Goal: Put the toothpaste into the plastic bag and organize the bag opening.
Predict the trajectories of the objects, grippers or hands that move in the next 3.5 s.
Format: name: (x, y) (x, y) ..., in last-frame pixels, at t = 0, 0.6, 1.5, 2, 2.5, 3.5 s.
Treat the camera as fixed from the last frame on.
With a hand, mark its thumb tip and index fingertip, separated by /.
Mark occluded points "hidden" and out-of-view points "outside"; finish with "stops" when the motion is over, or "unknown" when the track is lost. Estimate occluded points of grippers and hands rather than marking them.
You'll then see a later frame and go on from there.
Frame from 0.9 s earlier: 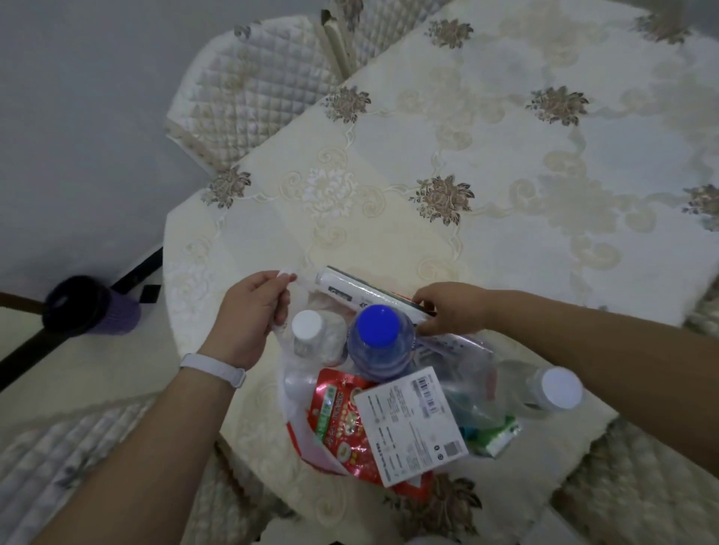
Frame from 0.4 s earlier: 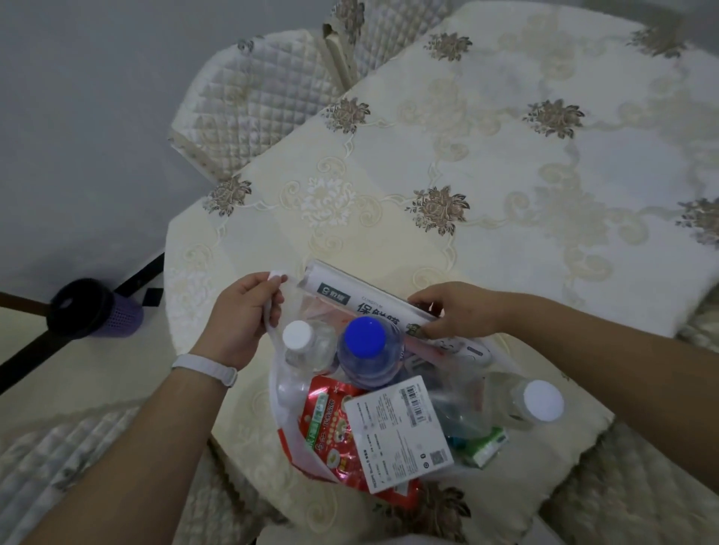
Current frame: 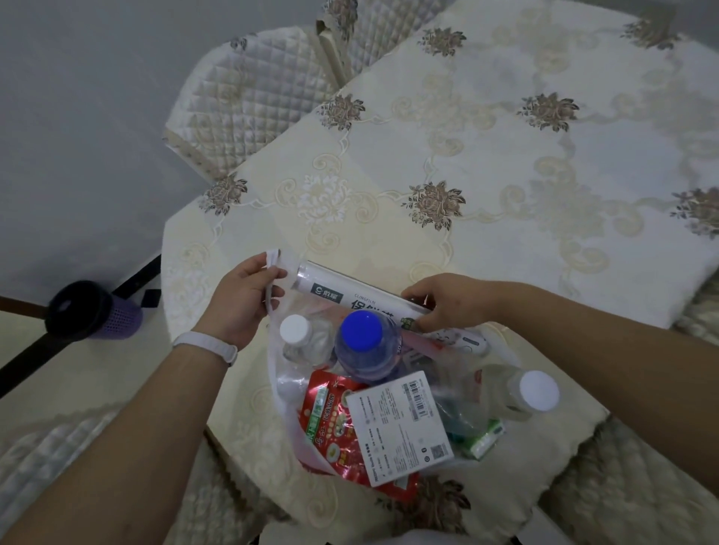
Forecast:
long white plastic wrap roll: (391, 308) (417, 336) stops
translucent white plastic bag with red print: (382, 384) (372, 387) (363, 430) (367, 427) (373, 421) (385, 464)
left hand: (278, 270)/(286, 253) (265, 295)/(272, 305) (244, 369)/(244, 392) (266, 421)/(251, 391) (319, 486)/(312, 477) (330, 514)/(314, 522)
right hand: (410, 327)/(398, 312) (462, 334)/(462, 316) (568, 396)/(560, 405) (522, 457)/(548, 436) (452, 492)/(444, 443) (491, 504)/(494, 509)

